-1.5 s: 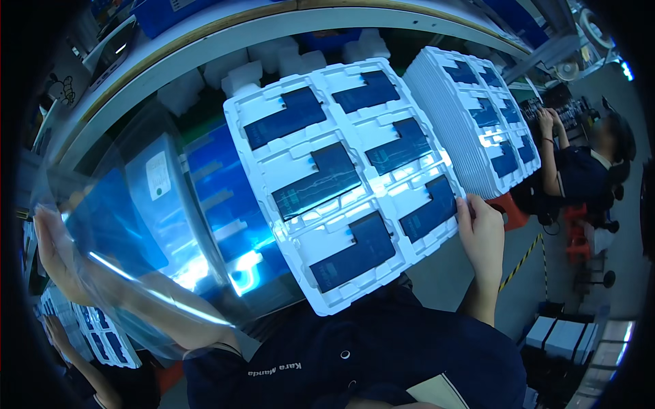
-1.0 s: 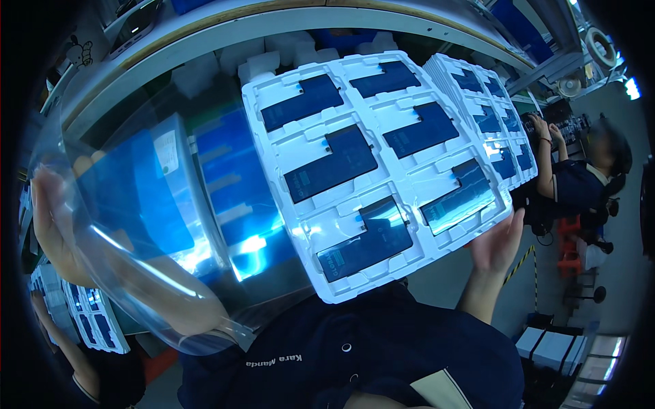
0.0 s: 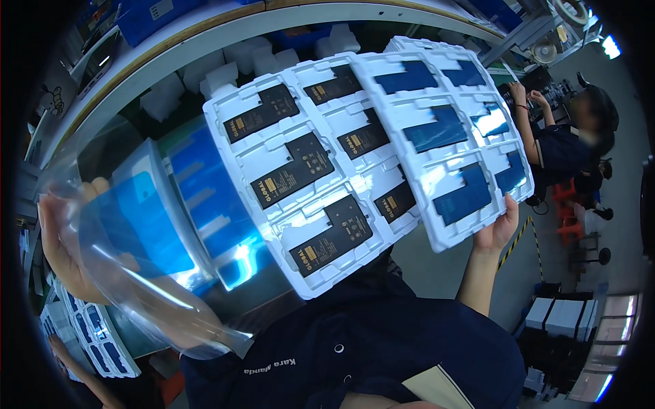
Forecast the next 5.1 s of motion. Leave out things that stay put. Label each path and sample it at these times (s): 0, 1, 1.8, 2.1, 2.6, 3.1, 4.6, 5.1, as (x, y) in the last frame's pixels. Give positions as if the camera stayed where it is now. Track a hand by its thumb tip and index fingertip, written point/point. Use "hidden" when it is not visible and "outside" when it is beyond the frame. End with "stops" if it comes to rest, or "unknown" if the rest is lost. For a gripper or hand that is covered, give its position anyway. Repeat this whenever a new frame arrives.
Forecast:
white battery tray: (455, 133) (469, 94) (463, 95) stops
clear plastic backing sheet: (138, 240) (177, 206) (280, 211) (287, 206) (239, 268) (136, 300) (129, 285) (129, 285)
blue protective film: (128, 225) (180, 193) (278, 207) (287, 191) (297, 209) (310, 211) (333, 240) (332, 242)
left hand: (64, 216)/(49, 202) (97, 184)/(111, 121) (234, 198)/(240, 127) (278, 182)/(263, 149) (244, 250)/(232, 217) (103, 283)/(110, 283) (326, 282)/(290, 260) (323, 283)/(306, 263)
right hand: (508, 198)/(501, 174) (508, 130)/(514, 132) (361, 171)/(328, 165) (332, 193)/(324, 164) (347, 208)/(342, 191) (367, 207)/(353, 190) (366, 219)/(363, 198) (365, 220)/(361, 201)

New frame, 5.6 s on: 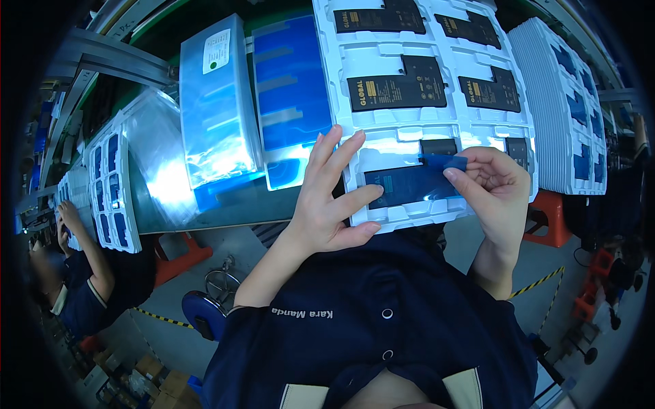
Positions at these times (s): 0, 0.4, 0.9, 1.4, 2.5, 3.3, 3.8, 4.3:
clear plastic backing sheet: (293, 102) (293, 102) (291, 97) (335, 269) (493, 232) stops
left hand: (378, 223)/(375, 192) (367, 213)/(362, 179) (311, 130)/(290, 111) (336, 307)/(301, 260) (458, 233)/(459, 220) (455, 234)/(457, 223) (453, 233)/(450, 225) (453, 234)/(451, 226)
right hand: (451, 173)/(456, 154) (445, 172)/(464, 123) (450, 170)/(473, 136) (392, 291)/(406, 230) (533, 175)/(539, 151) (525, 171)/(526, 149) (524, 171)/(525, 149) (517, 173)/(527, 143)

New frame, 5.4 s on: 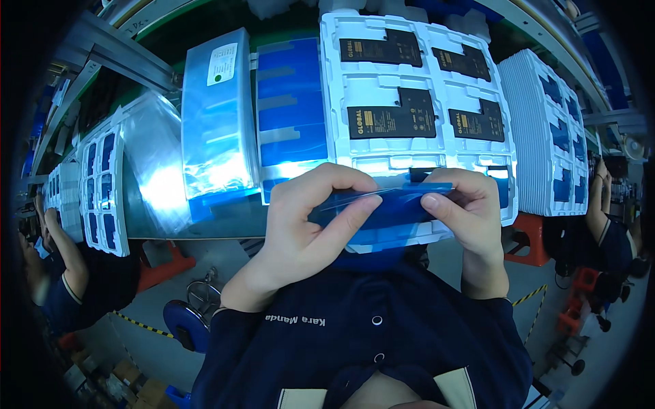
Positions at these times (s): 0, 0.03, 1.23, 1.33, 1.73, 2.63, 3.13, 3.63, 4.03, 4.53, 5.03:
clear plastic backing sheet: (379, 215) (377, 214) (371, 200) (371, 200) (372, 201) (377, 168) (413, 204) (434, 211) (427, 220) (440, 218) (442, 216)
blue protective film: (394, 199) (393, 199) (394, 117) stops
blue protective film: hidden hidden hidden hidden hidden hidden (419, 190) (438, 197) (484, 183) (471, 124) (469, 126)
left hand: (371, 207)/(365, 194) (370, 206)/(362, 195) (364, 189)/(338, 161) (365, 189)/(338, 160) (365, 190)/(340, 160) (300, 101)/(352, 124) (406, 197)/(404, 169) (426, 204)/(419, 199) (433, 227)/(415, 223) (430, 230)/(421, 227) (431, 232)/(421, 226)
right hand: (423, 210)/(418, 195) (422, 210)/(418, 196) (425, 116)/(425, 97) (426, 116)/(426, 98) (424, 118)/(423, 103) (430, 202)/(421, 165) (474, 194)/(462, 162) (476, 204)/(472, 190) (524, 162)/(523, 146) (500, 121)/(504, 103) (498, 123)/(501, 106)

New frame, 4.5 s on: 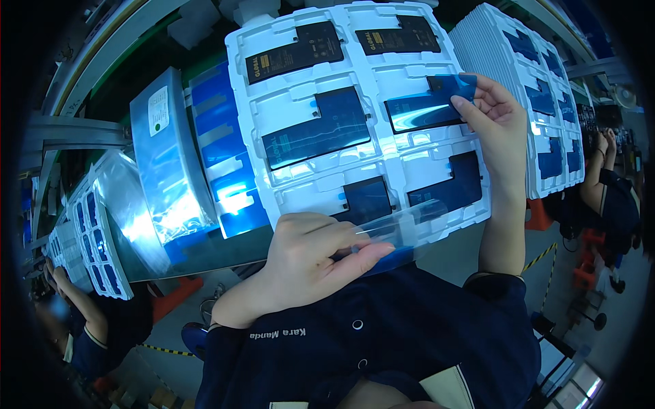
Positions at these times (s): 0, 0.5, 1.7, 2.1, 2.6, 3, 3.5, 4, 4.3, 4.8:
clear plastic backing sheet: (389, 235) (390, 233) (368, 233) (254, 199) (204, 147) (214, 126) (267, 144) stops
blue protective film: (430, 105) (428, 107) (413, 114) stops
blue protective film: hidden hidden hidden hidden (277, 106) (285, 100) (327, 36) (315, 52) (317, 56) (308, 55)
left hand: (377, 251)/(367, 248) (378, 253)/(367, 247) (341, 230)/(345, 211) (208, 106)/(309, 115) (239, 117)/(237, 99) (246, 107)/(242, 115) (279, 130)/(261, 125) (272, 137)/(253, 109) (273, 137)/(252, 107) (274, 136)/(253, 103)
right hand: (459, 99)/(462, 74) (457, 101)/(460, 78) (443, 172)/(447, 107) (407, 132)/(366, 112) (287, 85)/(285, 78) (301, 59)/(299, 62) outside/(347, 0) (334, 30)/(337, 18) (334, 34)/(337, 23) (336, 35)/(339, 24)

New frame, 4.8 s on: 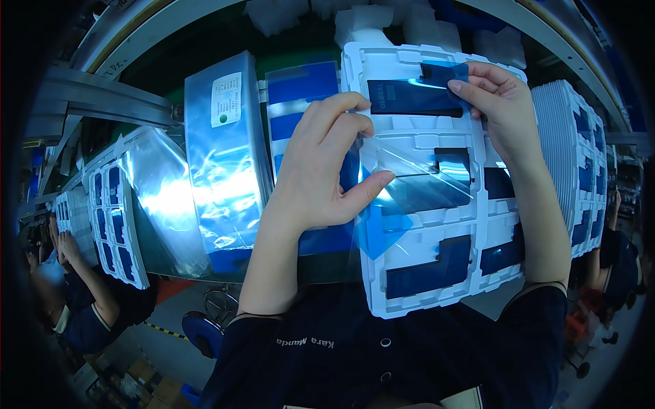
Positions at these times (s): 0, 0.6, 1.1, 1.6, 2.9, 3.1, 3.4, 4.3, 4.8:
white battery tray: (458, 178) (458, 178) (458, 178) (458, 178) (458, 178) (458, 178) (443, 169) (444, 193) (444, 193)
clear plastic backing sheet: (404, 194) (402, 183) (383, 161) (370, 149) (160, 201) stops
blue protective film: (377, 217) (377, 213) (385, 164) (375, 143) (521, 105) (520, 107) (522, 110) (509, 117) (507, 119)
left hand: (383, 176)/(369, 134) (373, 156)/(363, 131) (357, 141)/(351, 103) (365, 134)/(344, 114) (153, 133)/(126, 134) (401, 108)/(373, 70) (474, 78)/(445, 46) (465, 89)/(456, 65) (463, 90)/(456, 65)
right hand: (456, 86)/(455, 73) (442, 95)/(450, 64) (416, 161)/(418, 121) (418, 130)/(407, 127) (552, 120)/(557, 101) (545, 120)/(546, 108) (542, 121)/(542, 110) (532, 120)/(535, 107) (530, 122)/(532, 110)

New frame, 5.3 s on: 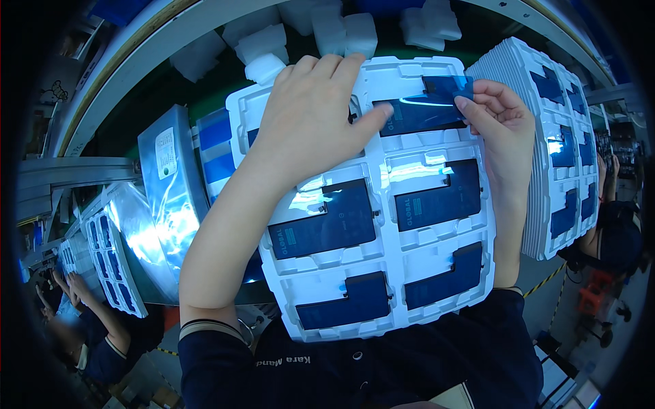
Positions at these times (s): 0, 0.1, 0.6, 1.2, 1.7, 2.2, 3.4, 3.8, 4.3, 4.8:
white battery tray: (375, 204) (374, 205) (372, 201) (373, 184) (377, 184) (382, 179) (554, 184) (548, 120) (553, 118) (553, 120)
left hand: (373, 105)/(357, 61) (379, 114)/(357, 61) (378, 111)/(355, 58) (365, 81)/(340, 58) (304, 258)/(252, 198) (293, 281)/(260, 232) (508, 298)/(525, 244) (488, 334)/(524, 308) (247, 252)/(222, 229) (262, 237)/(237, 211)
right hand: (463, 101)/(467, 86) (462, 101)/(466, 86) (465, 123)/(483, 83) (491, 238)/(487, 213) (495, 231)/(489, 204) (491, 225)/(489, 199) (575, 271)/(578, 255) (589, 196)/(592, 190) stops

